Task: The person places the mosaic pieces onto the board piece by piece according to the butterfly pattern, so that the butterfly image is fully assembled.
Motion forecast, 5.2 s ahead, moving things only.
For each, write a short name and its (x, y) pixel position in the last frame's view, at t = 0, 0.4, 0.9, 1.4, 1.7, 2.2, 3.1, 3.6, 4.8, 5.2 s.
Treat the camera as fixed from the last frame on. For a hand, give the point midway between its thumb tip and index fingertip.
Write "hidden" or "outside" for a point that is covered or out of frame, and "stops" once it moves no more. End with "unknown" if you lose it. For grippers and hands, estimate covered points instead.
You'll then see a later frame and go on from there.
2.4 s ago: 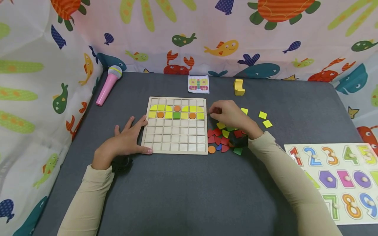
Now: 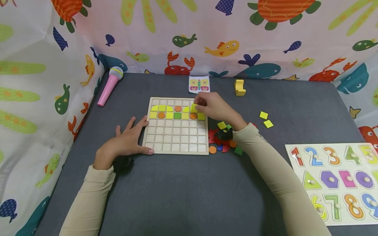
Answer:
yellow quarter-circle tile: (194, 108) (172, 111) (154, 121) stops
yellow square tile: (222, 125) (222, 125) (222, 125) (222, 125) (222, 125) (222, 125) (222, 125) (221, 125) (215, 121) (196, 119)
right hand: (197, 107) (175, 113) (157, 119) (157, 120) (157, 120) (169, 121) (217, 117) (221, 123) (216, 119) (198, 117)

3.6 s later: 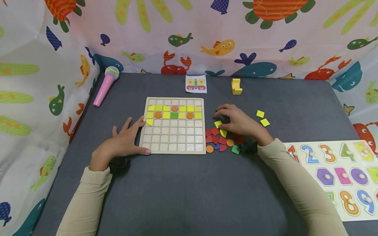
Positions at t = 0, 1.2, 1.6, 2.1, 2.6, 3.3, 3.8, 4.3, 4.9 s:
yellow square tile: (218, 124) (211, 120) (193, 118) (162, 118) (158, 121) stops
right hand: (218, 122) (213, 118) (195, 116) (164, 116) (160, 118) (159, 119) (161, 121) (178, 115) (220, 112)

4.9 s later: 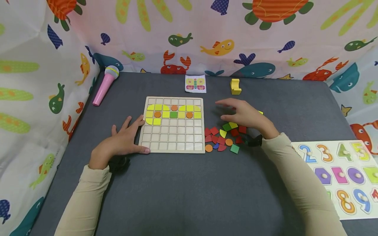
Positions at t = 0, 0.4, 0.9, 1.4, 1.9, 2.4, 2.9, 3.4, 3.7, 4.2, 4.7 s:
yellow square tile: (233, 125) (233, 125) (233, 124) (233, 123) (233, 124) (230, 122) (197, 114) (167, 116) (165, 121) stops
right hand: (220, 112) (231, 115) (230, 120) (232, 125) (232, 125) (230, 120) (198, 113) (170, 115) (166, 118) (167, 122) (190, 120)

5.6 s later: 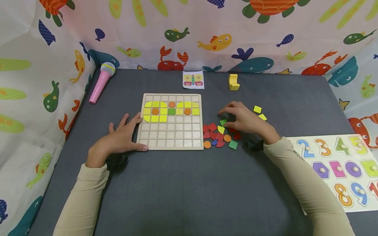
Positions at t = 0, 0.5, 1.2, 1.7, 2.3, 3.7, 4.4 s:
green square tile: (223, 123) (224, 122) (211, 116) (180, 114) (170, 119) stops
right hand: (222, 121) (223, 123) (213, 115) (182, 113) (174, 117) (254, 104) (255, 107)

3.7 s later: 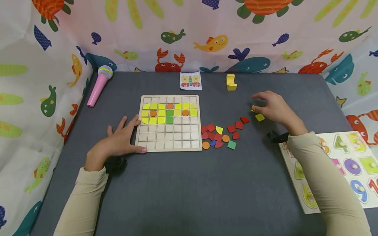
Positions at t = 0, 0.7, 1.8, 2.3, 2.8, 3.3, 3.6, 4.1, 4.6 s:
yellow square tile: (255, 109) (255, 108) (213, 104) (180, 117) (177, 121) stops
right hand: (252, 104) (253, 107) (216, 103) (182, 115) (178, 121) (212, 113) (248, 113) (258, 115) (258, 118)

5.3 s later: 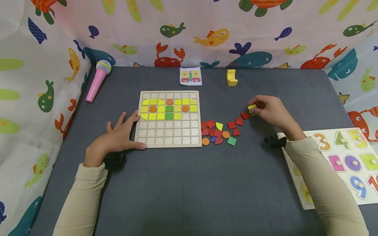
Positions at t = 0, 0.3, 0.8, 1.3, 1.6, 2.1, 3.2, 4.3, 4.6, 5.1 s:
yellow square tile: (252, 108) (221, 106) (188, 114) (185, 116) stops
yellow quarter-circle tile: (219, 126) (219, 126) (219, 126) (219, 126) (219, 126) (219, 126) (223, 128) (215, 109) (203, 105) (193, 115)
right hand: (249, 108) (223, 105) (191, 112) (186, 114) (188, 117) (213, 116) (225, 126) (215, 110) (203, 105) (194, 113)

